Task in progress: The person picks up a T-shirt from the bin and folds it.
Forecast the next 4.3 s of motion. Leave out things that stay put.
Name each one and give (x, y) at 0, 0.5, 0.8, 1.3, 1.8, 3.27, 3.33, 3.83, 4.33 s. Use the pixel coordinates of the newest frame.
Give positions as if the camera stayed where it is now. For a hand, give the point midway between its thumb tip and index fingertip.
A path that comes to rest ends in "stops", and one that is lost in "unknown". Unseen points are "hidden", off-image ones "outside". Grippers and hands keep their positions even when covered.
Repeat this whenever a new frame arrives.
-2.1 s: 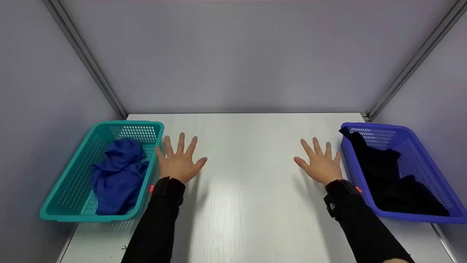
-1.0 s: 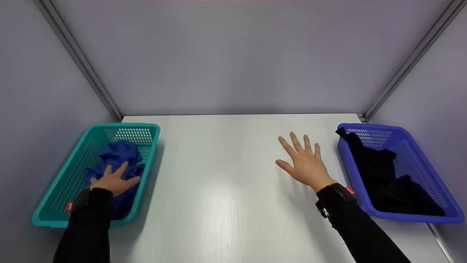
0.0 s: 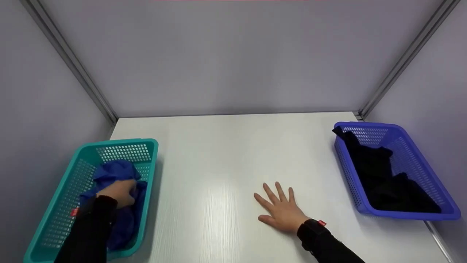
blue T-shirt: (120, 197) (145, 100) (247, 128) (261, 175) (267, 187) (234, 173) (241, 170) (257, 185) (254, 182)
left hand: (130, 191) (130, 89) (223, 112) (213, 132) (258, 139) (200, 117) (201, 104) (242, 173) (213, 188)

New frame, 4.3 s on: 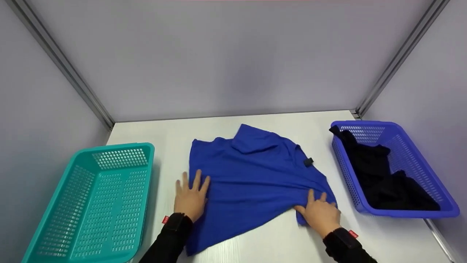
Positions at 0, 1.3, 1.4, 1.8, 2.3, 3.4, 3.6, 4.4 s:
blue T-shirt: (252, 184) (247, 163) (248, 165) (252, 168) (250, 180) (248, 178) (248, 170) (250, 199)
left hand: (211, 191) (186, 193) (185, 192) (184, 183) (181, 217) (165, 195) (157, 176) (184, 211)
right hand: (302, 200) (321, 189) (327, 186) (337, 184) (322, 225) (349, 208) (360, 197) (338, 213)

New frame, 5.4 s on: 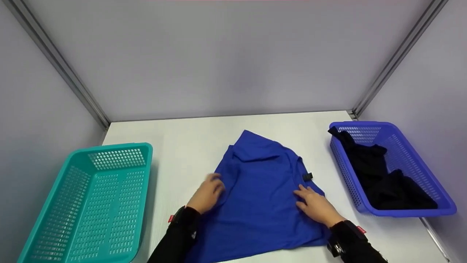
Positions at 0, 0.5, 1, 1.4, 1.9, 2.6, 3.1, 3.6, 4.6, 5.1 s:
blue T-shirt: (259, 199) (259, 201) (246, 199) (246, 197) (251, 185) (246, 182) (245, 183) (246, 184) (248, 184) (250, 181)
right hand: (295, 198) (295, 198) (295, 199) (285, 205) (288, 192) (296, 208) (312, 220) (312, 213) (335, 229) (344, 222)

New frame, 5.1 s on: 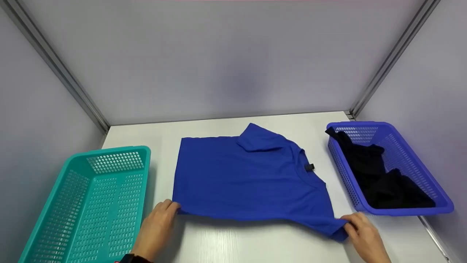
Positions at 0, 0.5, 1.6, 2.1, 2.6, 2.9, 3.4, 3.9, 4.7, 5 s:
blue T-shirt: (248, 183) (249, 184) (246, 174) (246, 173) (243, 172) (246, 176) (244, 200) (244, 203) (245, 216) (245, 218)
left hand: (175, 212) (175, 217) (176, 187) (175, 187) (188, 188) (197, 203) (202, 208) (194, 188) (192, 189) (187, 185)
right hand: (342, 222) (349, 224) (321, 159) (313, 153) (300, 173) (294, 191) (294, 192) (279, 178) (277, 181) (274, 180)

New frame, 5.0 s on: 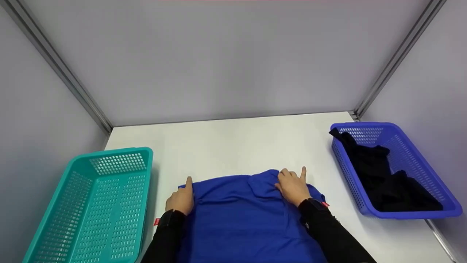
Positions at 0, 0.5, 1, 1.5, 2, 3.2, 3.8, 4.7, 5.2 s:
blue T-shirt: (248, 221) (246, 223) (247, 224) (248, 222) (251, 221) (251, 205) (252, 214) stops
left hand: (190, 187) (189, 195) (194, 194) (197, 189) (191, 184) (183, 169) (177, 188) (181, 209) (194, 204)
right hand: (277, 182) (278, 186) (272, 183) (276, 181) (275, 178) (304, 137) (325, 165) (323, 219) (304, 198)

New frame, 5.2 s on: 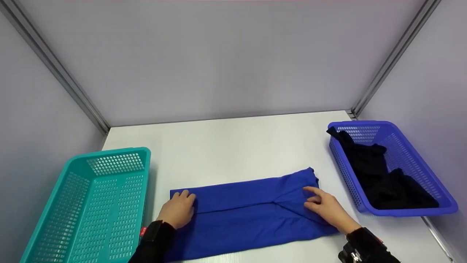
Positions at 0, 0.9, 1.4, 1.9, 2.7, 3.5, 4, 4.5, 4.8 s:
blue T-shirt: (248, 216) (252, 206) (248, 193) (251, 190) (250, 168) (251, 161) (252, 165) (253, 168) (253, 170)
left hand: (192, 204) (199, 219) (219, 222) (246, 238) (247, 204) (228, 201) (227, 208) (228, 213) (228, 216)
right hand: (302, 197) (294, 192) (260, 188) (262, 180) (254, 196) (258, 194) (272, 207) (279, 215) (284, 216)

